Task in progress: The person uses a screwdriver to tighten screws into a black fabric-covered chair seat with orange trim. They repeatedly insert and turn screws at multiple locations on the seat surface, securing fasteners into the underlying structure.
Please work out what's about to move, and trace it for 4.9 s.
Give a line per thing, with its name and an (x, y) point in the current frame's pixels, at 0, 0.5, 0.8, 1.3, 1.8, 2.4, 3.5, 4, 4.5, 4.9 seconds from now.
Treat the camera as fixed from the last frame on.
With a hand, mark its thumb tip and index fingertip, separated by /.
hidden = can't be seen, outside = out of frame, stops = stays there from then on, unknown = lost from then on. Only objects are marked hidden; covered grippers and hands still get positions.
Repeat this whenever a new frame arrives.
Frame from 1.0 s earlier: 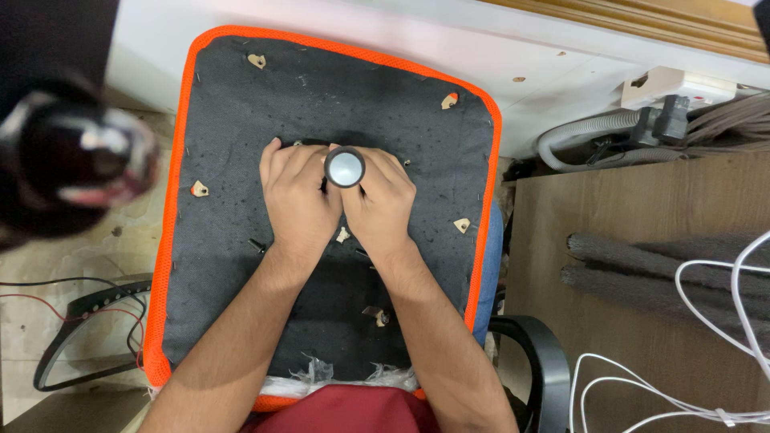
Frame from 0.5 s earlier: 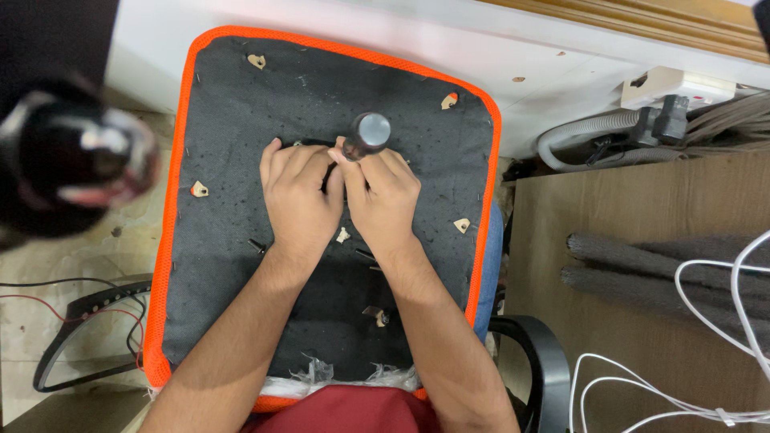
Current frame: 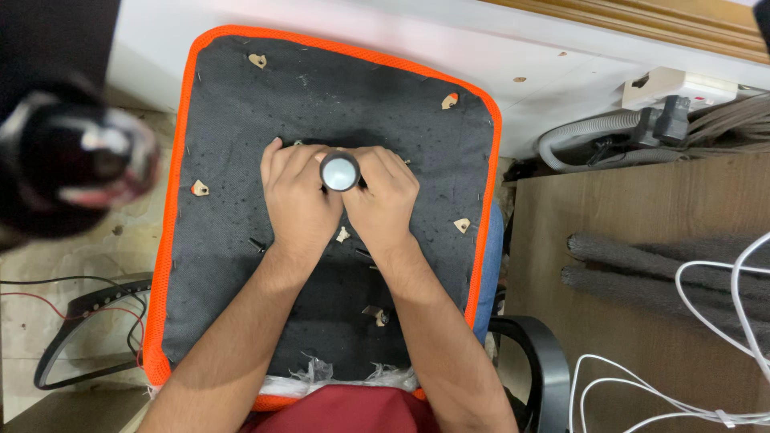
black screwdriver with silver cap: (339, 171) (341, 148) (341, 152) (352, 151) (357, 181) (371, 144) (356, 143) (358, 163) (368, 164) (377, 172)
right hand: (337, 153)/(348, 161) (336, 151)/(346, 157) (341, 157)/(336, 146) (325, 154)/(349, 153) (337, 163)/(333, 147) (334, 152)/(345, 149) (338, 156)/(338, 144) (338, 158)/(339, 150) (337, 158)/(344, 154) (338, 160)/(346, 153)

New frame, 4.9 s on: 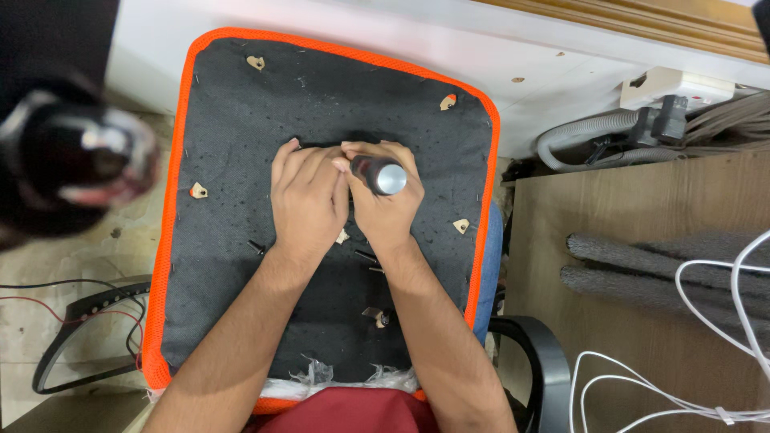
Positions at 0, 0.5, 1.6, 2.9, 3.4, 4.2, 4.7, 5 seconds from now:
black screwdriver with silver cap: (377, 173) (377, 158) (343, 159) (375, 174) (378, 184) (360, 154) (364, 170) (365, 185)

